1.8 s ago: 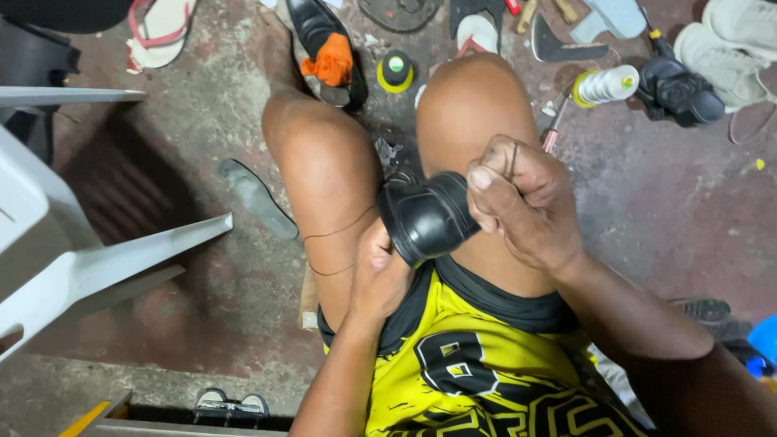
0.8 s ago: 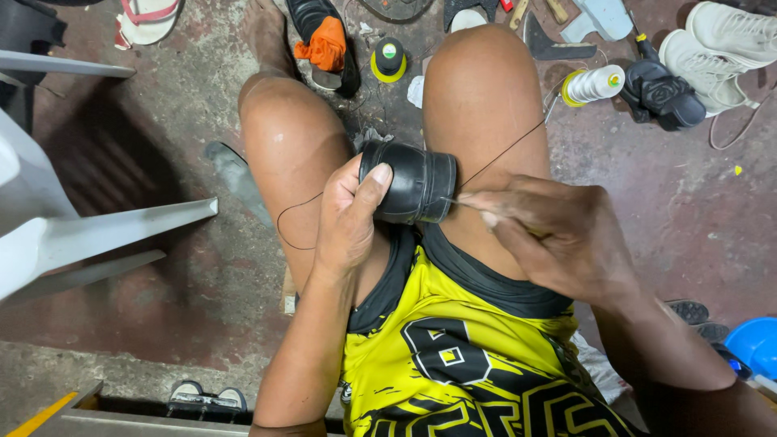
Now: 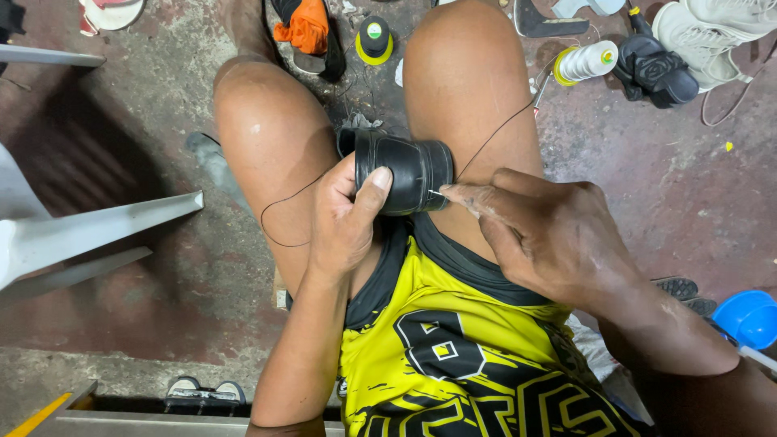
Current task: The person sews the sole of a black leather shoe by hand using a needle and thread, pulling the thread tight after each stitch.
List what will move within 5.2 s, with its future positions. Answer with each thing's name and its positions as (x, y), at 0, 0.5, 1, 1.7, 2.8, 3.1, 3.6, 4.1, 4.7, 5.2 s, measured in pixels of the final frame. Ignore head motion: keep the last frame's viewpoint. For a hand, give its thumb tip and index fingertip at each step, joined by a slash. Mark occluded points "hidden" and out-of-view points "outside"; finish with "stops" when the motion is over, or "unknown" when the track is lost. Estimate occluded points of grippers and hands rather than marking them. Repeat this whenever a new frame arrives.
black leather shoe: (403, 172) (401, 171) (400, 182) (405, 181) (431, 182) (425, 185) (412, 186) (415, 185) (416, 186) (423, 167)
stitching awl with needle: (471, 205) (462, 196) (462, 204) (509, 195) (550, 195) (522, 208) (469, 209) (467, 210) (554, 168) (521, 199)
black sewing thread: (492, 137) (492, 137) (492, 137) (280, 198) (290, 255) (306, 254) (504, 140) (505, 133) (490, 179) (466, 210)
left hand: (384, 172)/(402, 167) (401, 188)/(401, 163) (408, 200)/(399, 166) (312, 232)/(319, 235) (370, 220)/(379, 227) (399, 205)/(414, 199) (410, 218)/(410, 221) (413, 220)/(421, 210) (395, 214)/(405, 203) (458, 243)/(443, 217)
right hand: (480, 213)/(455, 189) (497, 237)/(470, 196) (492, 218)/(472, 204) (492, 203)/(499, 189) (514, 201)/(522, 191) (499, 208)/(502, 201) (492, 228)/(480, 207) (505, 232)/(490, 210) (515, 192)/(578, 172) (496, 215)/(560, 197)

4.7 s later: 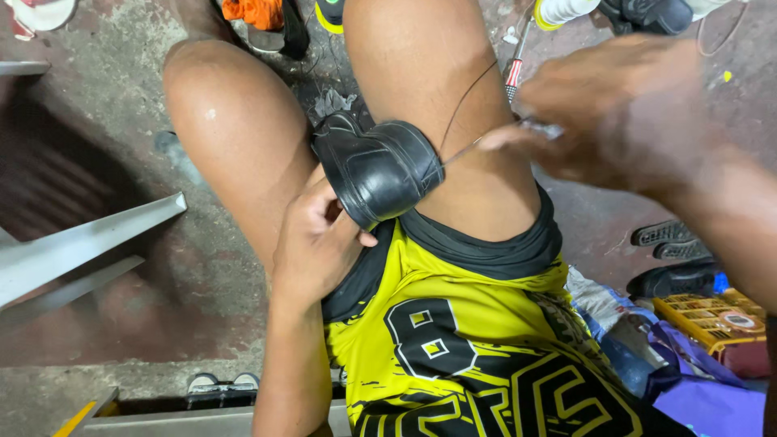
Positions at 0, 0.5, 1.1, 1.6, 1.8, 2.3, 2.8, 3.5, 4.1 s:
black leather shoe: (379, 168) (369, 152) (369, 152) (369, 152) (369, 152) (369, 152) (369, 152) (414, 183) (394, 172)
stitching awl with needle: (528, 129) (495, 168) (460, 210) (525, 197) (449, 221) (465, 207) (480, 194) (492, 179) (491, 176)
black sewing thread: (461, 148) (441, 184) (449, 155) (454, 221) (483, 138) (463, 132) (482, 130) (516, 118) (515, 112)
left hand: (366, 198)/(375, 185) (430, 225)/(408, 201) (406, 211)/(400, 207) (397, 234)/(394, 183) (436, 236)/(401, 157) (452, 236)/(371, 147) (342, 213)/(333, 190) (407, 208)/(410, 180) (350, 217)/(315, 256)
right hand: (488, 161)/(554, 131) (470, 189)/(537, 161) (451, 233)/(474, 181) (482, 230)/(490, 220) (435, 229)/(436, 215) (447, 204)/(426, 176) (462, 203)/(439, 162) (441, 226)/(439, 147) (435, 216)/(440, 144)

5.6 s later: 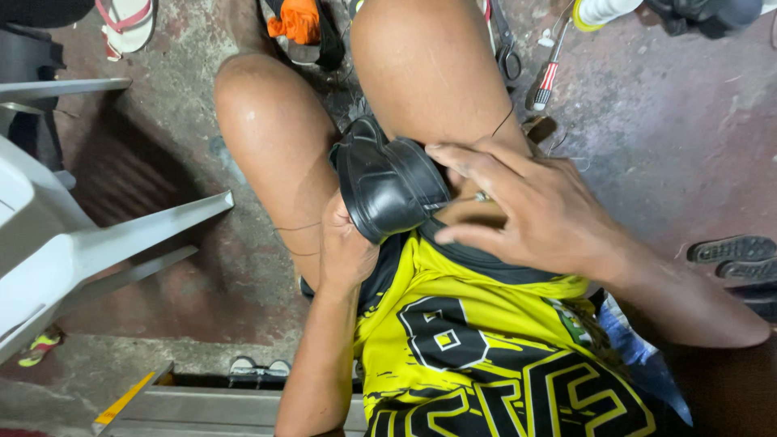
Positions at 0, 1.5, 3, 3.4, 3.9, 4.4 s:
black leather shoe: (388, 182) (398, 228) (360, 273) (317, 282) (295, 286) (264, 279)
stitching awl with needle: (478, 198) (488, 168) (524, 232) (470, 241) (446, 283) (392, 252)
black sewing thread: (297, 227) (329, 147) stops
left hand: (389, 206)/(388, 187) (392, 220)/(396, 191) (324, 243)/(351, 220) (299, 244)/(318, 234) (287, 252)/(305, 242) (267, 244)/(284, 229)
right hand: (449, 237)/(448, 153) (488, 164)/(478, 168) (512, 221)/(483, 213) (472, 252)/(454, 233) (450, 289)/(429, 276) (390, 254)/(367, 243)

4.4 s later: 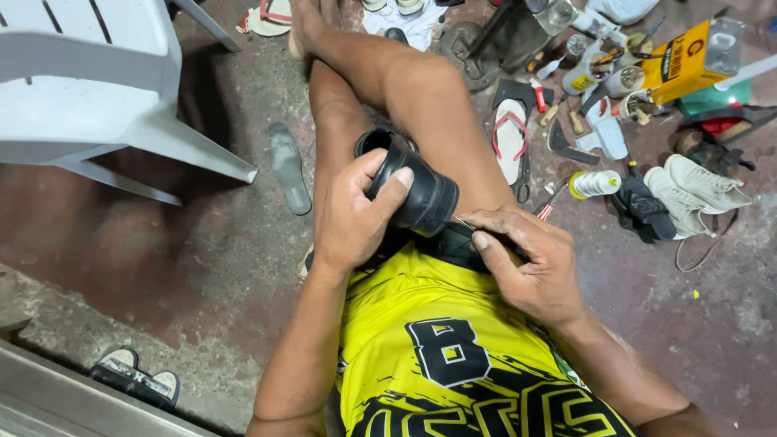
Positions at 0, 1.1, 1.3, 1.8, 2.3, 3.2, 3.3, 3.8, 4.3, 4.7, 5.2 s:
black leather shoe: (415, 188) (424, 150) (422, 146) (424, 156) (422, 168) (416, 170) (420, 169) (411, 173) (421, 167) (428, 167) (428, 180)
stitching awl with needle: (486, 233) (480, 198) (477, 199) (467, 207) (472, 209) (468, 217) (473, 226) (499, 217) (512, 220) (503, 222) (481, 225)
black sewing thread: (492, 137) (492, 137) (492, 137) (492, 137) (492, 137) (492, 137) (492, 137) (354, 161) (396, 172) (430, 181) (510, 160)
left hand: (408, 174)/(410, 177) (408, 151)/(413, 156) (408, 158)/(410, 165) (423, 183)/(423, 178) (441, 203)/(422, 182) (438, 194)/(432, 199) (415, 197)/(417, 203) (317, 228)/(313, 223) (428, 216)/(426, 217) (392, 193)/(404, 207) (430, 225)/(427, 223)
right hand: (481, 235)/(469, 219) (478, 200)/(458, 180) (477, 201)/(457, 184) (479, 222)/(461, 199) (486, 228)/(478, 210) (464, 224)/(478, 217) (468, 228)/(480, 221) (488, 224)/(481, 216) (494, 227)/(488, 217) (484, 221)/(485, 217) (482, 232)/(488, 225)

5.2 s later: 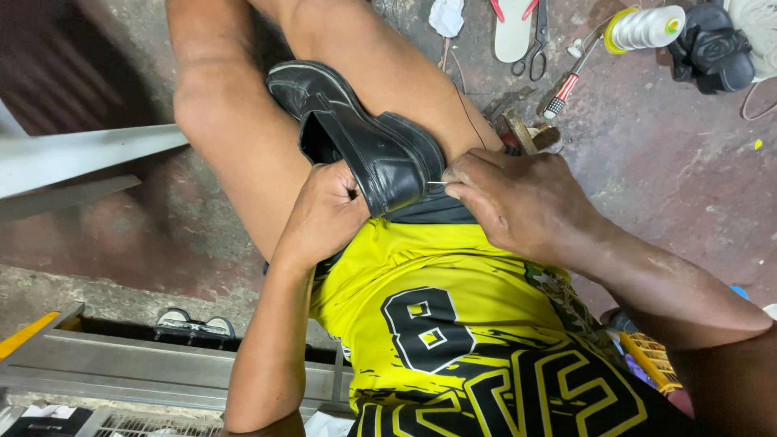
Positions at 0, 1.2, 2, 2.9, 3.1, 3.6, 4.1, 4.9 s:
black leather shoe: (364, 140) (366, 134) (334, 148) (312, 160) stops
stitching awl with needle: (452, 185) (451, 174) (486, 188) (450, 203) (453, 228) (498, 212) (481, 208) (441, 225)
black sewing thread: (467, 115) (463, 114) (423, 207) (449, 157) (422, 159) (393, 150) (433, 159) (424, 138)
left hand: (390, 186)/(388, 180) (384, 184)/(382, 177) (323, 213)/(304, 198) (403, 235)/(391, 231) (380, 242)/(373, 237) (363, 237)/(364, 204) (389, 247)/(376, 200) (418, 250)/(350, 182)
right hand: (453, 194)/(462, 183) (449, 186)/(473, 178) (457, 200)/(507, 189) (426, 227)/(477, 215) (420, 270)/(421, 216) (461, 231)/(457, 222) (441, 237)/(448, 234) (622, 43)/(619, 46)

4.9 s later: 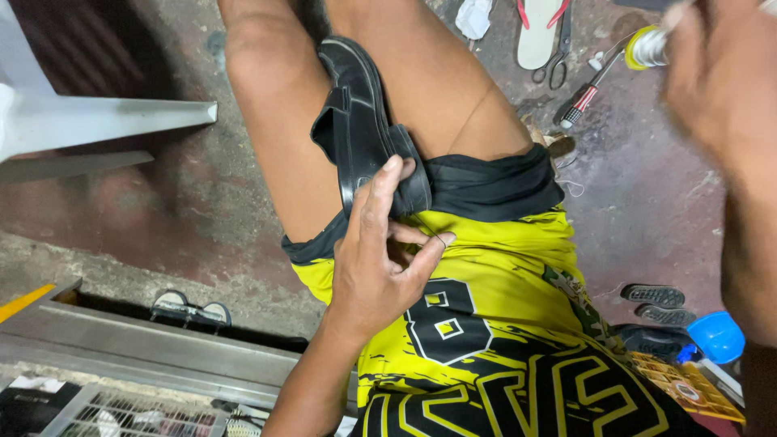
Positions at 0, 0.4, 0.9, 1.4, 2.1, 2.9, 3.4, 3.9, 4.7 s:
black leather shoe: (362, 121) (362, 121) (387, 129) (396, 110) (388, 129) (409, 118) (395, 118) (383, 102) (390, 84)
stitching awl with needle: (466, 214) (446, 221) (472, 186) (492, 167) (487, 170) (498, 168) (525, 159) (454, 183) (507, 123)
black sewing thread: (467, 119) (447, 117) (462, 97) (335, 160) (464, 93) (478, 82) (493, 92) (462, 93) (486, 36)
left hand: (444, 235)/(388, 157) (433, 231)/(389, 162) (398, 181)/(391, 168) (306, 168)/(289, 209) (395, 181)/(403, 163) (395, 170)/(405, 163) (386, 170)/(401, 147) (414, 187)/(415, 182) (420, 171)/(409, 145)
right hand: (658, 52)/(654, 55) (454, 211)/(436, 172) (426, 214)/(433, 149) (437, 189)/(448, 136) (437, 196)/(445, 139) (464, 209)/(483, 117) (497, 163)/(505, 179) (415, 176)/(438, 180) (499, 84)/(479, 103)

